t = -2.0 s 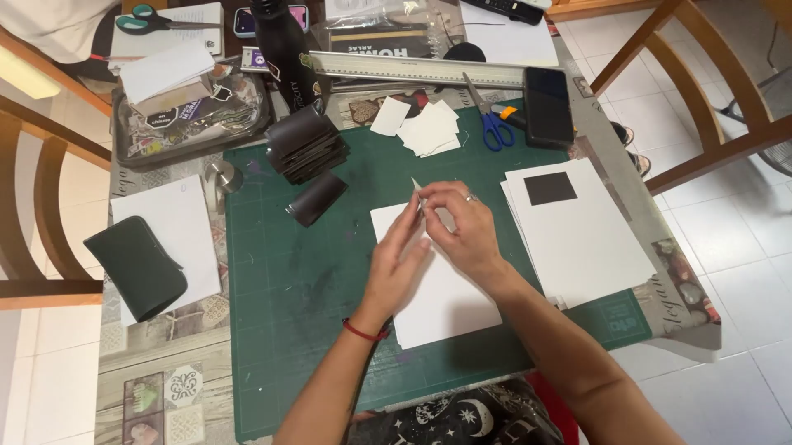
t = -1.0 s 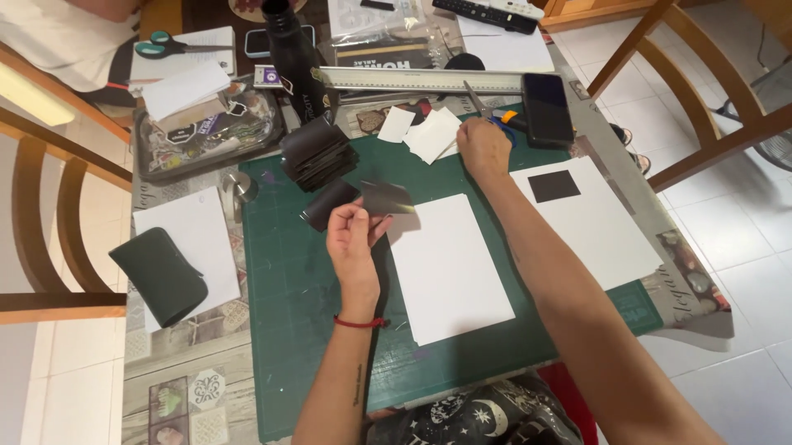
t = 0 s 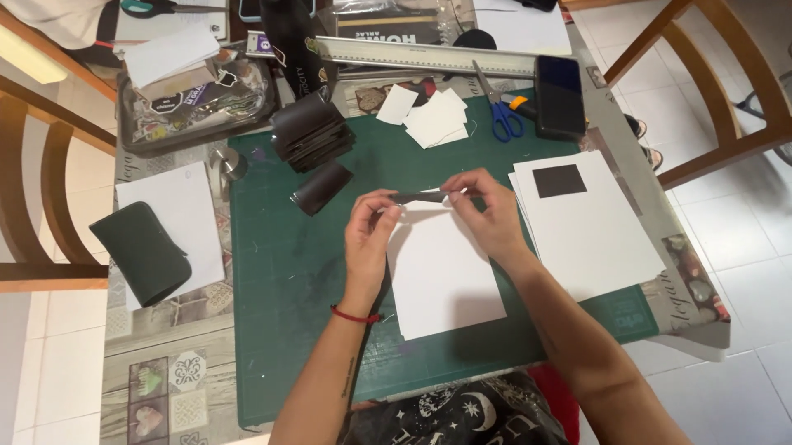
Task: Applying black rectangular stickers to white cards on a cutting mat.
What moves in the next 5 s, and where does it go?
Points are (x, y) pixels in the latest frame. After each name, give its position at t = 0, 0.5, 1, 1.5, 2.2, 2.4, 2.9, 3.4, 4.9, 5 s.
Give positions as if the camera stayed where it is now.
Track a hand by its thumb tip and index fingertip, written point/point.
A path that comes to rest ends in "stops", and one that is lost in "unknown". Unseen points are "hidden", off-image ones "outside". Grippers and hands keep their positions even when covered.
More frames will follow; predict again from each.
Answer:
black rectangular sticker: (418, 197) (423, 212) (426, 228) (424, 218) (423, 219) (423, 220) (423, 220) (422, 220) (431, 217) (433, 215)
left hand: (395, 206)/(393, 208) (398, 215)/(395, 213) (400, 223)/(396, 237) (397, 213)/(391, 227) (398, 214)/(389, 230) (398, 214)/(389, 230) (398, 216)/(389, 228) (399, 218)/(381, 225) (376, 210)/(372, 198) (376, 211)/(370, 198)
right hand: (449, 194)/(451, 190) (451, 201)/(449, 201) (450, 215)/(457, 220) (445, 205)/(453, 211) (443, 208)/(451, 212) (443, 206)/(451, 212) (443, 207)/(450, 212) (445, 211)/(454, 207) (472, 223)/(486, 234) (479, 220)/(488, 232)

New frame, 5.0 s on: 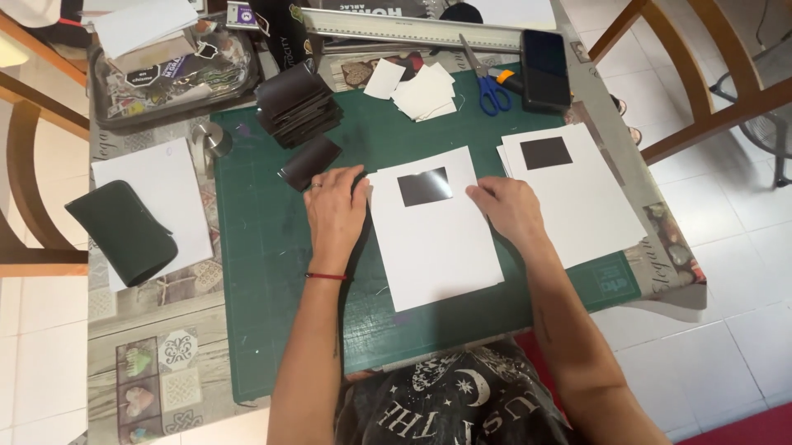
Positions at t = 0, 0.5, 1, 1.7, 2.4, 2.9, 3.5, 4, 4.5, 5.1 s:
black rectangular sticker: (424, 187) (525, 137) (547, 156) stops
white card: (436, 227) (538, 181) (562, 197) (570, 193) stops
black rectangular sticker: (309, 162) (309, 162) (309, 162) (300, 160) (401, 158) (402, 160) (403, 152) stops
left hand: (367, 181)/(361, 169) (368, 186)/(361, 170) (319, 179)/(307, 160) (303, 175)/(301, 177) (383, 178)/(386, 165) (387, 177)/(394, 156) (418, 196)/(405, 150) (417, 199)/(403, 153) stops
right hand: (469, 190)/(478, 202) (566, 141)/(564, 160) (580, 154)/(599, 156) (433, 146)/(443, 126) (415, 157)/(418, 155) (398, 170)/(398, 152) (405, 162)/(406, 158) stops

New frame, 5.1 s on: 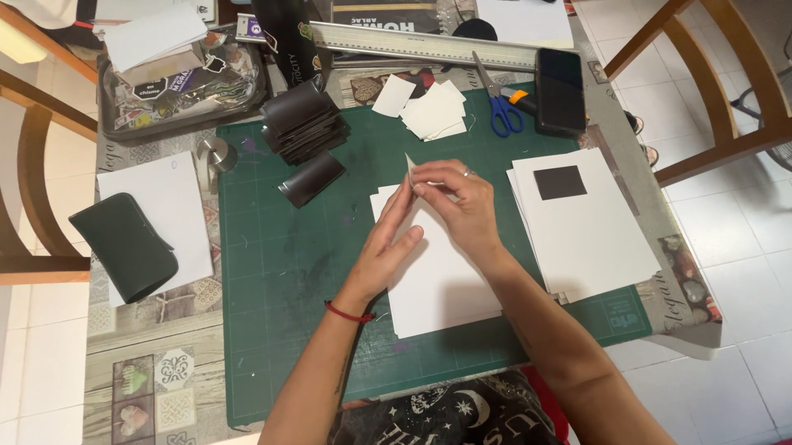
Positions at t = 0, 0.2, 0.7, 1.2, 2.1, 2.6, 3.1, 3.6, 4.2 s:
black rectangular sticker: (411, 177) (415, 177) (418, 180) (416, 175) (413, 176) (411, 176) (410, 176) (409, 183) (385, 175)
white sticker backing paper: (412, 171) (416, 170) (419, 176) (418, 169) (414, 170) (412, 169) (412, 169) (411, 177) (435, 128)
left hand: (420, 230)/(409, 180) (416, 228)/(411, 181) (405, 222)/(413, 179) (414, 226)/(412, 176) (422, 231)/(412, 177) (419, 229)/(411, 177) (418, 230)/(411, 176) (413, 219)/(405, 184) (356, 194)/(361, 192)
right hand: (415, 187)/(412, 179) (415, 187)/(417, 177) (417, 185)/(416, 179) (411, 189)/(415, 177) (416, 185)/(415, 181) (415, 188)/(415, 177) (414, 186)/(414, 179) (413, 193)/(415, 193) (470, 113)/(466, 118)

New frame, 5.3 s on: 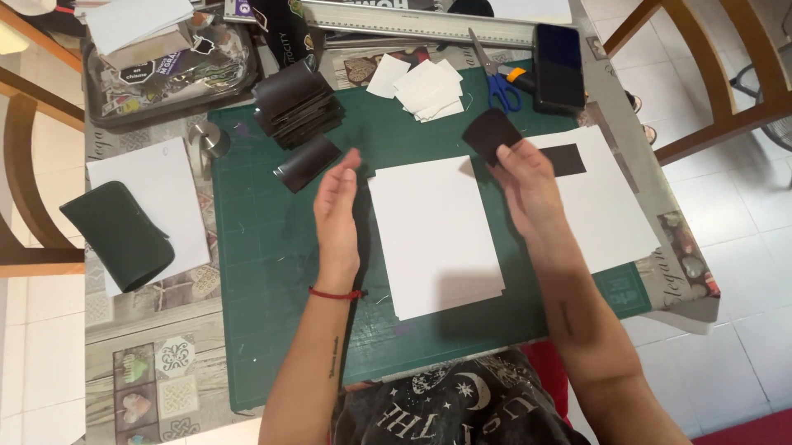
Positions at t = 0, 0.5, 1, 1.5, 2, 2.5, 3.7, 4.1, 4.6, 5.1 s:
black rectangular sticker: (491, 136) (458, 155) (428, 183) (423, 196) stops
left hand: (346, 172)/(355, 159) (361, 178)/(354, 158) (388, 190)/(385, 190) (393, 200)/(394, 204) (389, 198)/(391, 202) (394, 194)/(390, 206) stops
right hand: (498, 146)/(494, 139) (467, 162)/(462, 158) (450, 179)/(453, 191) (445, 189)/(447, 205) (448, 189)/(443, 179) (449, 185)/(448, 192) (444, 187)/(447, 193) stops

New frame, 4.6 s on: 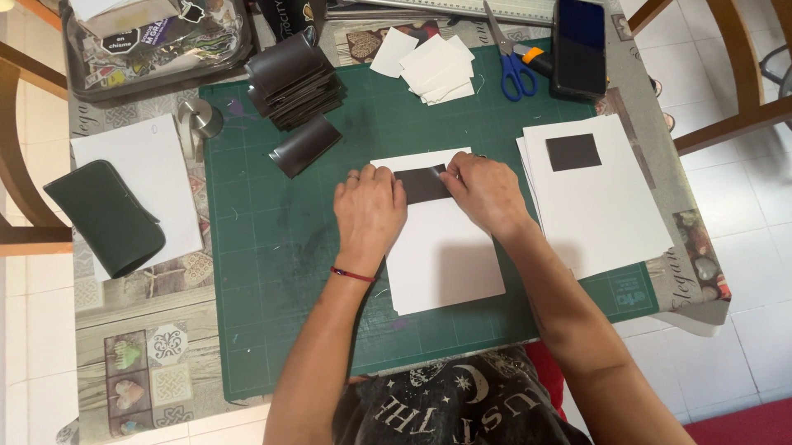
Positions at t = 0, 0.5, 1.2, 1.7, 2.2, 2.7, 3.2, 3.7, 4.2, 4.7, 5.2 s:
black rectangular sticker: (423, 184) (424, 184) (418, 187) (420, 186) (420, 186) (433, 183) (540, 116) (578, 160) stops
white card: (438, 229) (438, 229) (438, 229) (438, 229) (438, 229) (443, 226) (535, 170) (592, 203) (598, 207) stops
left hand: (397, 184)/(388, 193) (397, 183)/(389, 194) (400, 185)/(394, 175) (405, 204)/(400, 172) (397, 206)/(373, 158) (390, 189)/(363, 156) (381, 197)/(380, 167) (383, 197)/(382, 166) (381, 199)/(380, 167) (313, 167)/(301, 146) (305, 164)/(303, 163)
right hand: (448, 178)/(455, 183) (447, 178)/(454, 183) (433, 187)/(426, 176) (430, 196)/(437, 152) (445, 190)/(470, 146) (474, 165)/(488, 180) (598, 104)/(588, 113) (610, 130)/(626, 137) (511, 142)/(520, 119) (460, 165)/(483, 149) (469, 151)/(481, 130)

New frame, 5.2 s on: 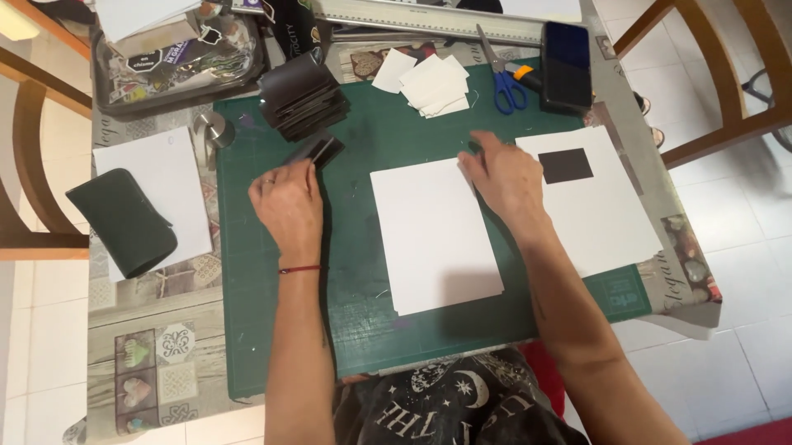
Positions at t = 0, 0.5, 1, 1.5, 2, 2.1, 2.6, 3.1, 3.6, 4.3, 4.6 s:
black rectangular sticker: (309, 152) (414, 185) (417, 175) (428, 161) (434, 157) stops
left hand: (311, 169)/(309, 169) (405, 192)/(406, 180) (391, 183)/(398, 172) (416, 195)/(425, 168) (437, 213)/(435, 165) (439, 216)/(435, 164) (439, 218)/(433, 165) (444, 225)/(437, 166) stops
right hand: (465, 156)/(476, 138) (425, 184)/(423, 180) (414, 185)/(419, 164) (431, 171)/(432, 159) (437, 168)/(438, 161) (438, 169)/(437, 161) (435, 169)/(434, 164) (443, 165)/(439, 164) stops

